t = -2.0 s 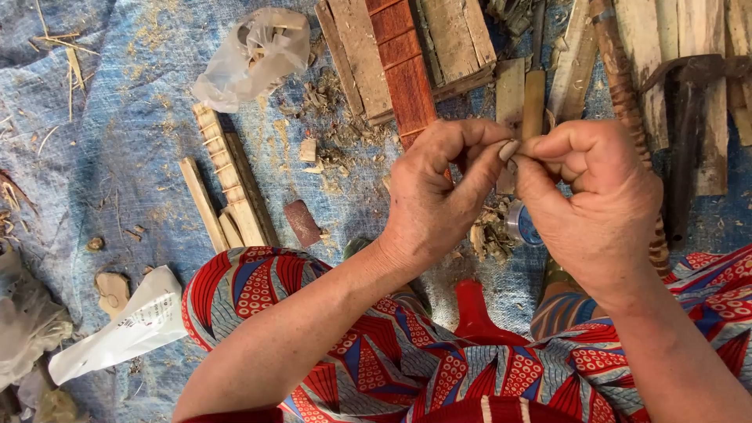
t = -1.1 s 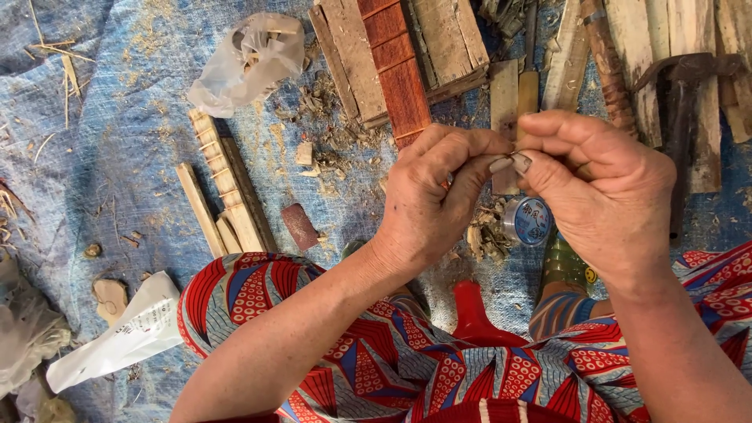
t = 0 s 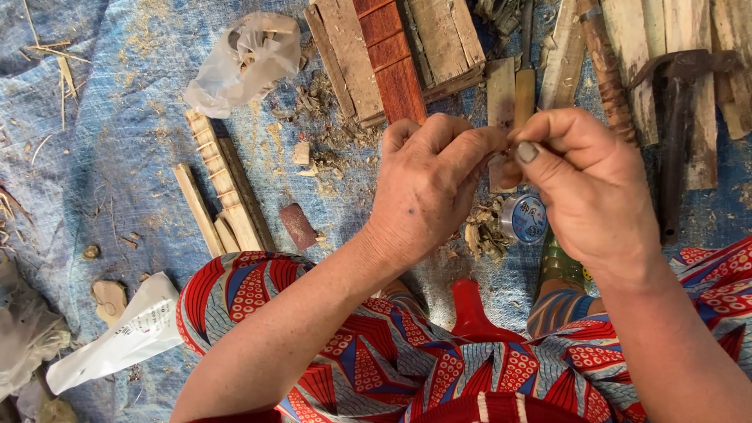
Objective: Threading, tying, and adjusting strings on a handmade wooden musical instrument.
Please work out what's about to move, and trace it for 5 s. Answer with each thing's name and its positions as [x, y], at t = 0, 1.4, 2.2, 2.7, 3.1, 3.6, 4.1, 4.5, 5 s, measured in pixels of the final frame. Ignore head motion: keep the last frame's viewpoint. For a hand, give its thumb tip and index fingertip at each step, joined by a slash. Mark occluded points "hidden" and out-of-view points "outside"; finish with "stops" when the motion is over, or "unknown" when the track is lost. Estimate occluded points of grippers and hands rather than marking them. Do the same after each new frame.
thin clear nylon string: [511, 146] [480, 145] [485, 139] [489, 139] [492, 139] [492, 140] [501, 141] [504, 143] [505, 148]
left hand: [487, 159]/[503, 132] [465, 140]/[472, 135] [468, 137]/[475, 132] [471, 138]/[482, 135] [477, 137]/[484, 134] [483, 139]/[478, 127] [490, 148]/[487, 134] [492, 159]/[494, 146] [489, 163]/[496, 151]
right hand: [524, 154]/[519, 138] [485, 176]/[489, 160] [500, 164]/[502, 139] [489, 172]/[493, 152] [498, 169]/[502, 148] [492, 170]/[496, 148] [499, 170]/[497, 151] [516, 157]/[511, 138] [521, 159]/[519, 138]

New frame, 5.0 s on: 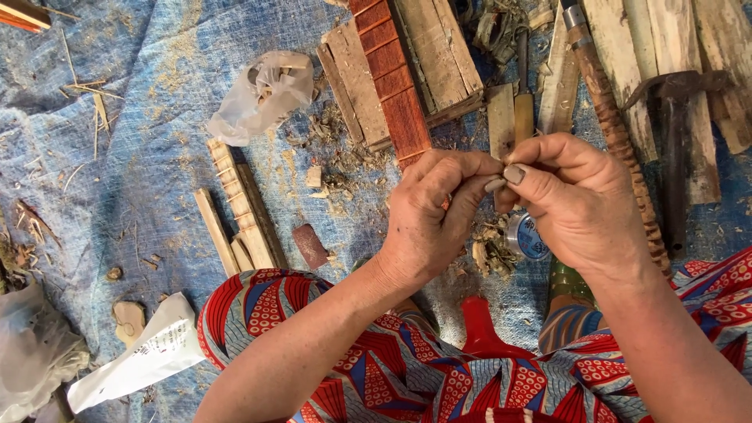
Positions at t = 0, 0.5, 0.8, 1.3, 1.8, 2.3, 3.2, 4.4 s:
thin clear nylon string: [503, 168] [501, 173] [498, 168] [501, 158] [503, 160] [501, 162] [487, 161] [482, 169]
left hand: [487, 182]/[494, 171] [489, 185]/[489, 164] [489, 177]/[486, 158] [485, 179]/[486, 147] [491, 181]/[492, 143] [485, 174]/[482, 157] [464, 160]/[471, 151] [454, 138]/[463, 140]
right hand: [518, 178]/[516, 159] [519, 185]/[514, 166] [516, 185]/[510, 161] [533, 165]/[512, 154] [521, 172]/[509, 153] [515, 166]/[505, 157] [503, 169]/[497, 159] [506, 160]/[498, 138]

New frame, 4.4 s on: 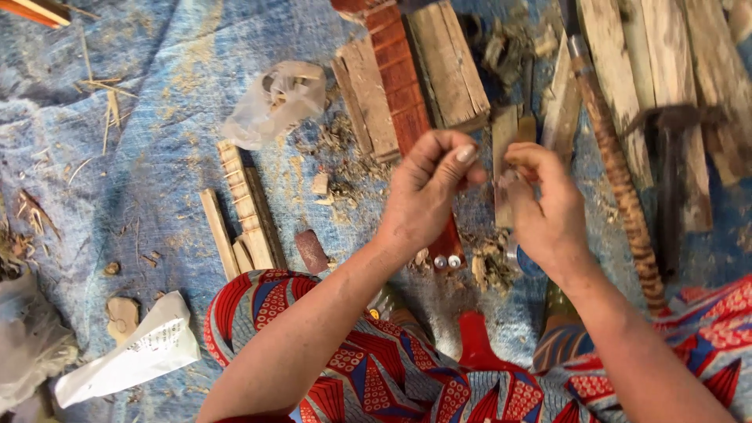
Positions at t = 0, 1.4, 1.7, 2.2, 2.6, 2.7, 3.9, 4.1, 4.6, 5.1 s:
thin clear nylon string: [493, 179] [418, 107] [414, 104] [407, 92] [387, 36] [400, 58] [464, 169] [468, 178] [477, 237] [477, 255]
left hand: [471, 147]/[478, 149] [392, 137]/[402, 133] [415, 201]/[419, 191] [414, 227]/[411, 204] [406, 228]/[404, 206] [404, 229]/[402, 204] [392, 217]/[392, 200] [392, 208]/[393, 193] [412, 221]/[408, 198] [416, 232]/[416, 220]
right hand: [516, 172]/[509, 151] [432, 65]/[432, 69] [417, 34]/[419, 38] [415, 20]/[412, 19] [430, 45]/[424, 45] [437, 61]/[430, 62] [476, 187]/[472, 183] [481, 197]/[477, 194] [487, 246]/[486, 237] [489, 279]/[485, 270]

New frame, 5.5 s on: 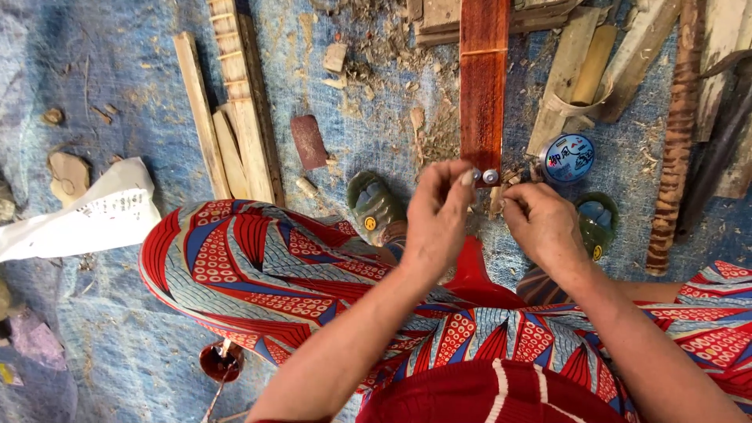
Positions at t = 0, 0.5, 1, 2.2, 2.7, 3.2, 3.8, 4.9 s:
thin clear nylon string: [498, 188] [485, 194] [475, 188] [498, 173] [510, 173] [506, 149] [502, 130] [503, 189]
left hand: [464, 177]/[470, 167] [467, 210]/[456, 187] [467, 208]/[457, 184] [474, 210]/[462, 184] [472, 208]/[451, 180] [477, 200]/[463, 173] [482, 201]/[472, 180] [494, 175]/[504, 199]
right hand: [508, 202]/[505, 194] [496, 201]/[495, 195] [481, 187]/[478, 181] [518, 158]/[517, 153] [531, 169]/[532, 163] [523, 130]/[521, 130] [514, 80]/[513, 79] [516, 199]/[504, 185]

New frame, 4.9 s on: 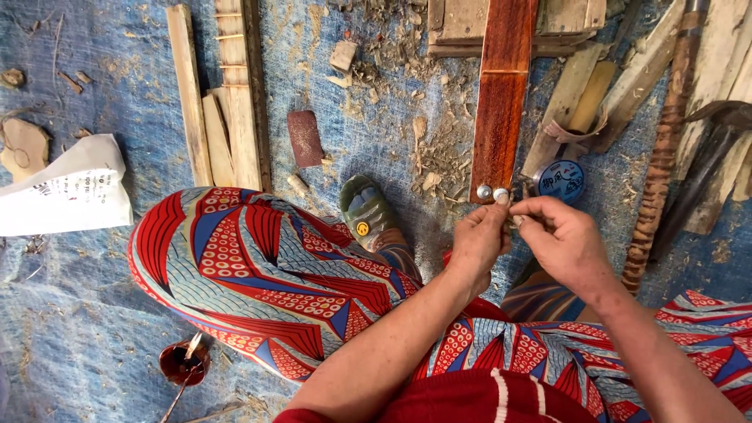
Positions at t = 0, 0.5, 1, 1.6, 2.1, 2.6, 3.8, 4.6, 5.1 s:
thin clear nylon string: [511, 213] [521, 159] [515, 150] stops
right hand: [525, 225]/[514, 209] [541, 124]/[547, 109] [530, 100]/[538, 83] [533, 98]/[541, 79] [540, 97]/[550, 76] [534, 94]/[545, 74] [536, 102]/[549, 73] [535, 102]/[547, 84] [536, 110]/[545, 95]

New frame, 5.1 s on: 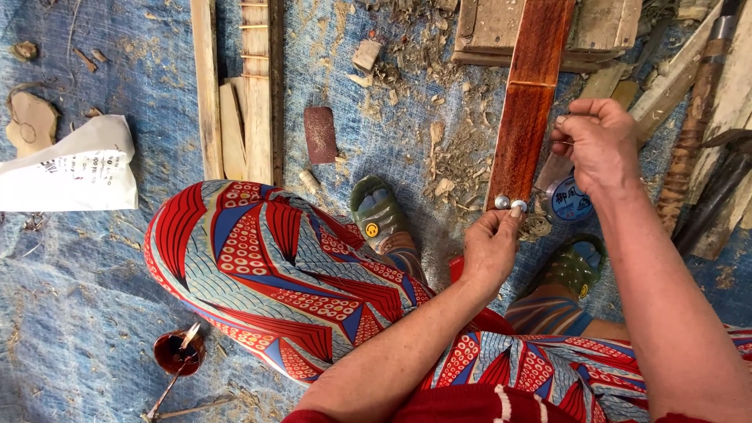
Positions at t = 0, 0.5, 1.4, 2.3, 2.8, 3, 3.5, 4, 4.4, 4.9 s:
thin clear nylon string: [541, 161] [537, 163] [530, 166] [527, 171] [525, 174] [522, 175] [513, 187] [511, 186] [515, 186] [521, 186]
left hand: [516, 215]/[521, 225] [515, 216]/[520, 227] [498, 208]/[506, 214] [490, 182]/[499, 190] [493, 177]/[502, 185] [497, 172]/[503, 183] [495, 172]/[500, 182] [506, 178]/[507, 185] [511, 180]/[512, 185] [510, 176]/[513, 183]
right hand: [563, 123]/[573, 108] [556, 126]/[566, 111] [546, 138]/[558, 120] [543, 154]/[558, 134] [541, 163]/[552, 144] [537, 165]/[548, 147] [527, 196]/[527, 178] [508, 216]/[517, 184] [509, 221]/[520, 173] [529, 203]/[528, 176]

